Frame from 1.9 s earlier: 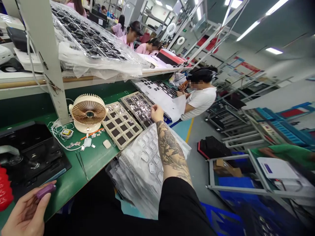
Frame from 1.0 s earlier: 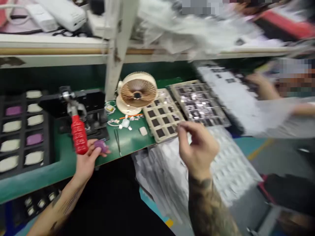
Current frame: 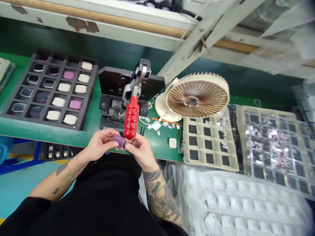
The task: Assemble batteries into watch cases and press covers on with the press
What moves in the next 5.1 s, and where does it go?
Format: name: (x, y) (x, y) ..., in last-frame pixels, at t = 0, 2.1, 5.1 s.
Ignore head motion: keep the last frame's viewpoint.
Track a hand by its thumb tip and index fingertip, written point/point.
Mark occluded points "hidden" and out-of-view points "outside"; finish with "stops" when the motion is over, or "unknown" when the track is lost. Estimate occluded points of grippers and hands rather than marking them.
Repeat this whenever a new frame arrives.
purple watch case: (119, 141) (99, 134) (87, 124)
black tweezers: (143, 131) (143, 131) (145, 141)
left hand: (120, 144)/(121, 139) (103, 138)/(105, 128) (92, 127)/(83, 111)
right hand: (124, 146)/(124, 141) (119, 113)/(122, 104) (148, 144)/(140, 139)

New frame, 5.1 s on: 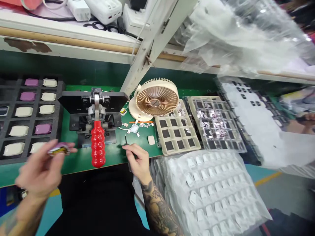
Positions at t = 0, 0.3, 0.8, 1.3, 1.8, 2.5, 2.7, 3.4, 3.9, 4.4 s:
purple watch case: (59, 149) (98, 147) (98, 149) (99, 151) (100, 147) (104, 145) stops
black tweezers: (127, 146) (131, 154) (121, 155) (126, 147) (129, 148) (134, 146) (135, 145) (131, 125) (123, 126) (124, 122)
left hand: (66, 149)/(51, 135) (100, 146)/(99, 137) (101, 152)/(101, 139) (100, 153)/(101, 140) (98, 148)/(102, 139) (106, 147)/(105, 142) stops
right hand: (129, 149)/(122, 146) (121, 152)/(118, 148) (111, 153)/(108, 151) (113, 148)/(110, 147) (118, 149)/(116, 147) (143, 125)/(141, 119) (134, 152)/(131, 144) (131, 126)/(129, 122) (123, 127)/(119, 122) (123, 129)/(119, 125)

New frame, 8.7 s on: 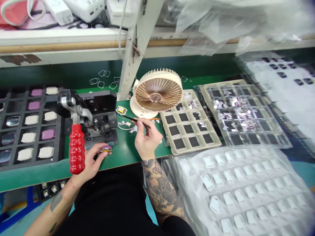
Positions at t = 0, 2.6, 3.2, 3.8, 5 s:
purple watch case: (105, 150) (107, 153) (110, 149) (129, 162) (122, 157)
black tweezers: (133, 120) hidden (123, 140) stops
left hand: (106, 153)/(108, 147) (106, 155)/(111, 151) (111, 152)/(113, 149) (130, 164)/(130, 160) (125, 160)/(123, 150)
right hand: (139, 121)/(136, 118) (134, 114)/(132, 107) (128, 158)/(124, 148) (220, 197)/(219, 185) (234, 199)/(231, 189)

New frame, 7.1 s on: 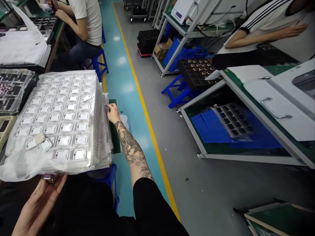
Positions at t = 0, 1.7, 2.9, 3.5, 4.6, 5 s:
purple watch case: (50, 178) (22, 208) outside outside outside outside
purple watch back cover: (108, 108) hidden outside outside outside outside
left hand: (47, 173)/(54, 164) (19, 207)/(33, 197) outside outside outside outside

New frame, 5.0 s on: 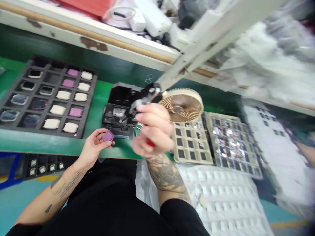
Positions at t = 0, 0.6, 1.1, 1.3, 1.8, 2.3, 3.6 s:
purple watch case: (107, 136) (125, 144) (130, 145) (129, 140) (128, 140) (127, 140) (126, 145)
toggle press with red handle: (151, 134) (142, 129) stops
purple watch back cover: (107, 136) (126, 143) (130, 143) (129, 139) hidden hidden (126, 145)
left hand: (113, 140)/(109, 132) (126, 144)/(124, 138) (129, 145)/(128, 138) (131, 142)/(128, 137) (134, 142)/(133, 139) (133, 143)/(131, 139) (127, 148)/(127, 144)
right hand: (144, 122)/(138, 120) (162, 139)/(163, 133) (155, 138)/(153, 138) (158, 139)/(155, 139) (144, 143)/(149, 138) (137, 142)/(139, 140) (129, 148)/(128, 144)

